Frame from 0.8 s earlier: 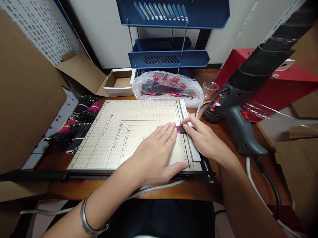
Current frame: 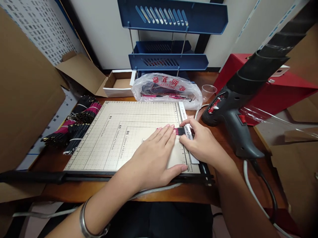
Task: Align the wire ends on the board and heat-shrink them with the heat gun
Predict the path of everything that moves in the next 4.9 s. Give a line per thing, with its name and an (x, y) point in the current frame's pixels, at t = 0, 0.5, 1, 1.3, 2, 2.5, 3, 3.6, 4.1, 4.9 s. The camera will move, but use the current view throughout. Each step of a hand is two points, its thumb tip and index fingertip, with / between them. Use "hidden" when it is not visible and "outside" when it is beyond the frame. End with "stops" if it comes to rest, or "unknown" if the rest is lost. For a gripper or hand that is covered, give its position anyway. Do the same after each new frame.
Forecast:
left hand: (188, 169)/(178, 134) (189, 168)/(178, 133) (189, 168)/(178, 133) (189, 168)/(178, 133) (189, 168)/(178, 132) (189, 168)/(178, 133) (189, 167)/(179, 133) (189, 167)/(179, 133) (171, 123)/(168, 123) (155, 134)/(150, 121)
right hand: (183, 136)/(181, 129) (186, 126)/(183, 127) (184, 128)/(181, 117) (182, 130)/(177, 118) (183, 129)/(179, 117) (183, 124)/(183, 115) (182, 131)/(181, 114) (186, 123)/(183, 115) (186, 125)/(179, 123) (222, 125)/(242, 109)

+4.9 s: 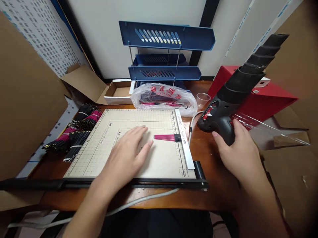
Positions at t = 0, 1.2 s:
left hand: (152, 141)/(147, 127) (158, 152)/(153, 134)

